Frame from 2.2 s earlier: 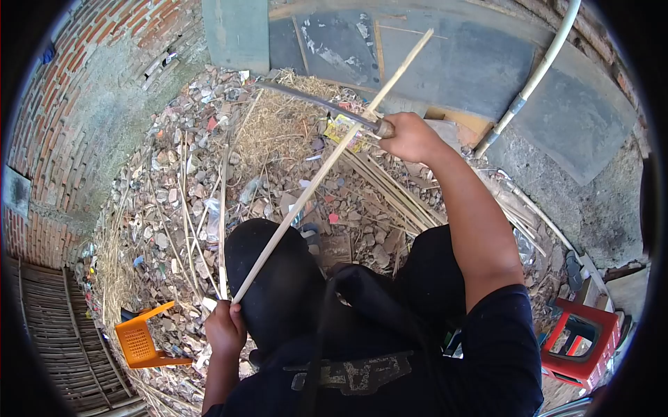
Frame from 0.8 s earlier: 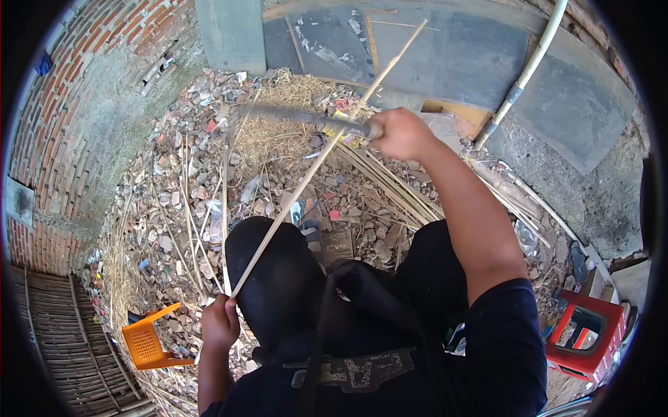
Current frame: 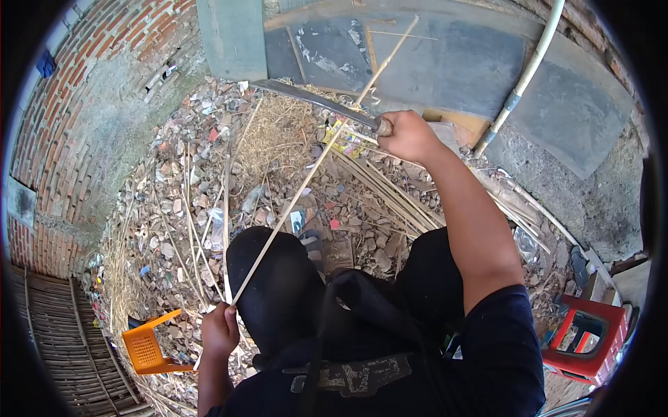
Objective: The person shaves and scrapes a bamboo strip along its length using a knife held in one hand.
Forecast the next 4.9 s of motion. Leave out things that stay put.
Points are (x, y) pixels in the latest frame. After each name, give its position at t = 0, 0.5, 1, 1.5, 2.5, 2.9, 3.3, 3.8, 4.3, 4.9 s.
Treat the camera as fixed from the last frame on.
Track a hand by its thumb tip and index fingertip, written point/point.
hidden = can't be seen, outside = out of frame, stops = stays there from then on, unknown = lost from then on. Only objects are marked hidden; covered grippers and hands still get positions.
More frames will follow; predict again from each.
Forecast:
long knife with wooden handle: (326, 103) (318, 127) (351, 97) (377, 65) (418, 43) (444, 41) (439, 45) (418, 43) (376, 44) (353, 79)
long thin bamboo strip: (316, 166) (324, 171) (322, 168) (321, 164) (327, 148) (315, 143) (327, 160) (318, 158) (319, 174) (237, 142)
left hand: (231, 306)/(232, 316) (231, 309)/(229, 319) (231, 309)/(230, 316) (230, 308)/(229, 316) (225, 309)/(224, 315) (217, 314)/(214, 320) (215, 314)/(211, 319) (211, 314)/(209, 319) (205, 319)/(204, 326) (199, 315)/(203, 325)
right hand: (382, 139)/(380, 129) (388, 150)/(383, 138) (396, 135)/(392, 123) (410, 121)/(408, 111) (392, 101)/(398, 104) (407, 83)/(404, 93) (398, 89)/(401, 94) (394, 101)/(396, 103) (405, 104)/(411, 96) (396, 123)/(402, 113)

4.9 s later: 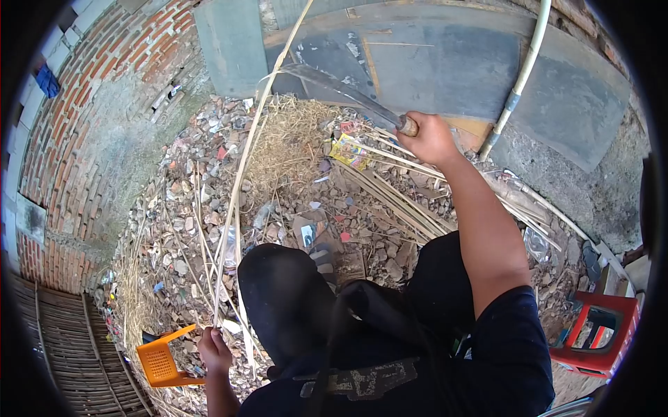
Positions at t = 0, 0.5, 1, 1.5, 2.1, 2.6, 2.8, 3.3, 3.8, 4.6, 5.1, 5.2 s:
long knife with wooden handle: (352, 94) (349, 100) (351, 95) (355, 98) (392, 57) (364, 64) (360, 65) (312, 136) (324, 154) (358, 110) (389, 56) (402, 52)
long thin bamboo strip: (244, 162) (262, 162) (312, 176) (317, 187) (322, 180) (308, 170) (296, 168) (295, 168) (312, 183) (315, 175) (321, 171) (321, 170)
left hand: (214, 329)/(218, 338) (223, 328)/(228, 338) (225, 341)/(227, 350) (225, 348)/(228, 357) (229, 340)/(231, 348) (241, 335)/(240, 342) (242, 333)/(240, 336) (239, 331)/(243, 339) (239, 336)/(240, 344) (238, 334)/(242, 339) stops
right hand: (397, 135)/(402, 124) (400, 134)/(407, 123) (400, 132)/(403, 122) (407, 135)/(407, 123) (390, 121)/(396, 123) (357, 139)/(363, 139) (360, 138)/(366, 140) (374, 157)/(374, 144) (386, 160)/(388, 149) (391, 143)/(397, 134) (381, 119)/(386, 123) (381, 114)/(386, 120)

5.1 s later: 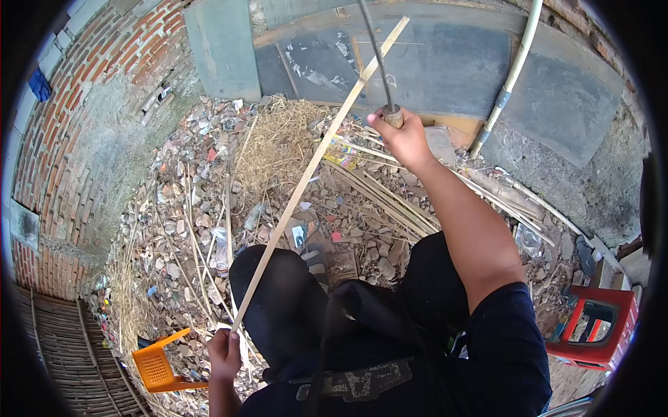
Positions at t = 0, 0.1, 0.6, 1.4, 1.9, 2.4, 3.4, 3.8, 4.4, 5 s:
long knife with wooden handle: (378, 54) (391, 51) (300, 162) (294, 190) (296, 178) (315, 137) (303, 164) (306, 167) (316, 161) (345, 123)
long thin bamboo strip: (310, 171) (310, 171) (301, 176) (311, 195) (305, 189) (301, 203) (307, 200) (307, 198) (308, 209) (307, 214)
left hand: (234, 333)/(236, 342) (235, 334)/(236, 342) (231, 335)/(237, 340) (226, 319)/(233, 329) (235, 320)/(237, 328) (232, 319)/(233, 328) (222, 340)/(224, 349) (234, 322)/(233, 329) (236, 320)/(233, 323) (231, 323)/(228, 322)
right hand: (370, 118)/(375, 121) (369, 113)/(375, 119) (369, 166)/(371, 155) (360, 188)/(362, 179) (355, 185)/(358, 173) (362, 171)/(363, 162) (371, 171)/(369, 161) (374, 173)/(373, 162) (378, 172)/(379, 164) (388, 152)/(391, 140)

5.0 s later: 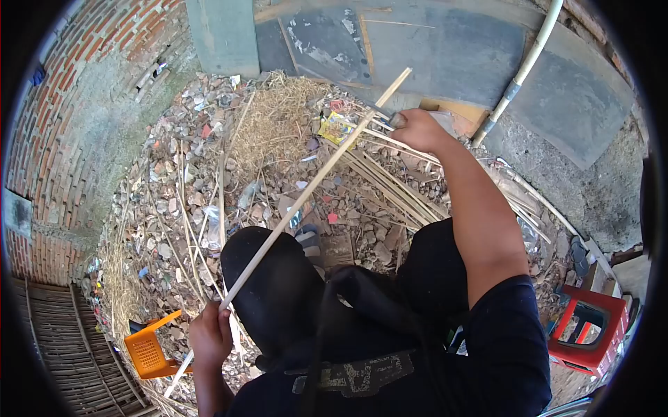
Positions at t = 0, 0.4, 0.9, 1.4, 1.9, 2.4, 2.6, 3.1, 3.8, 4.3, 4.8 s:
long knife with wooden handle: (350, 100) (315, 111) (302, 144) (319, 109) (313, 119) (311, 152) (332, 106) (327, 132) (332, 126) (321, 140) (332, 142)
long thin bamboo strip: (306, 194) (309, 181) (310, 185) (300, 184) (305, 184) (305, 186) (304, 187) (311, 193) (301, 206) (305, 206) (310, 211)
left hand: (224, 310)/(220, 309) (233, 318)/(234, 323) (232, 315)/(233, 325) (230, 315)/(229, 325) (228, 316)/(228, 328) unknown
right hand: (394, 133)/(397, 121) (380, 141)/(381, 130) (375, 153)/(376, 141) (376, 144)/(375, 134) (380, 147)/(377, 140) (382, 149)/(381, 139) (391, 137)/(389, 129) (394, 141)/(392, 134) (394, 143)/(393, 139) (393, 146)/(389, 139) (401, 142)/(397, 132)

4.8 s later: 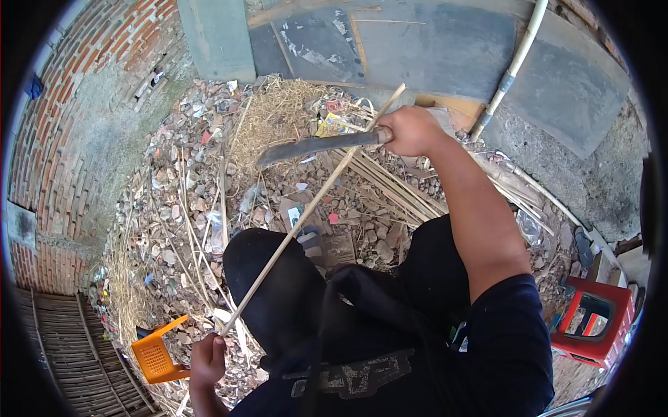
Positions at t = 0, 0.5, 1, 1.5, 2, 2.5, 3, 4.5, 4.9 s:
long knife with wooden handle: (326, 143) (360, 105) (367, 104) (381, 93) (389, 91) (392, 91) (382, 88) (294, 159) (284, 177)
long thin bamboo strip: (308, 212) (305, 216) (312, 214) (316, 212) (324, 208) (327, 210) (313, 193) (312, 186) (287, 185)
left hand: (218, 338)/(222, 350) (216, 339)/(219, 352) (216, 339)/(216, 351) (219, 335)/(221, 348) (226, 332)/(226, 346) (226, 329)/(229, 343) (207, 337)/(213, 352) (238, 309)/(233, 318) (249, 317)/(245, 329)
right hand: (395, 140)/(390, 130) (405, 133)/(405, 128) (407, 132)/(406, 126) (418, 128)/(419, 120) (426, 126)/(427, 119) (432, 130)/(435, 123) (432, 129)/(432, 117) (364, 162)/(362, 148) (357, 172)/(360, 163)

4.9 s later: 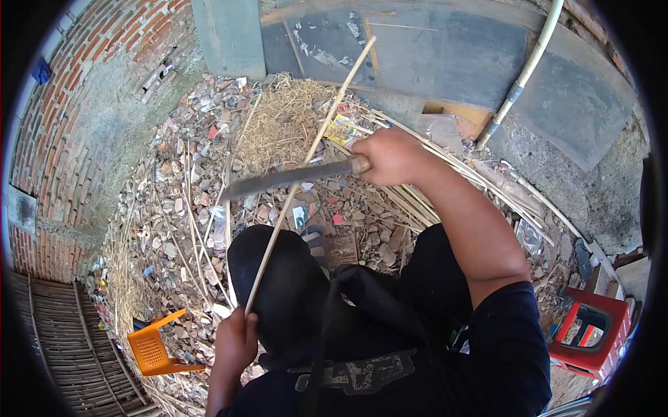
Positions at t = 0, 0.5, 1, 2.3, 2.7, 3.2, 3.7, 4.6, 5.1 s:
long knife with wooden handle: (295, 175) (289, 183) (300, 140) (335, 107) (300, 182) (316, 133) (336, 113) (370, 100) (349, 107)
long thin bamboo strip: (296, 183) (311, 181) (300, 182) (304, 191) (317, 188) (310, 188) (310, 187) (313, 196) (310, 190)
right hand: (367, 174)/(371, 165) (361, 177)/(361, 168) (363, 167)/(363, 160) (383, 149)/(382, 144) (372, 173)/(372, 165) (375, 162)/(377, 156) (381, 150)/(382, 145) (403, 140)/(400, 131) (395, 145)/(394, 140)

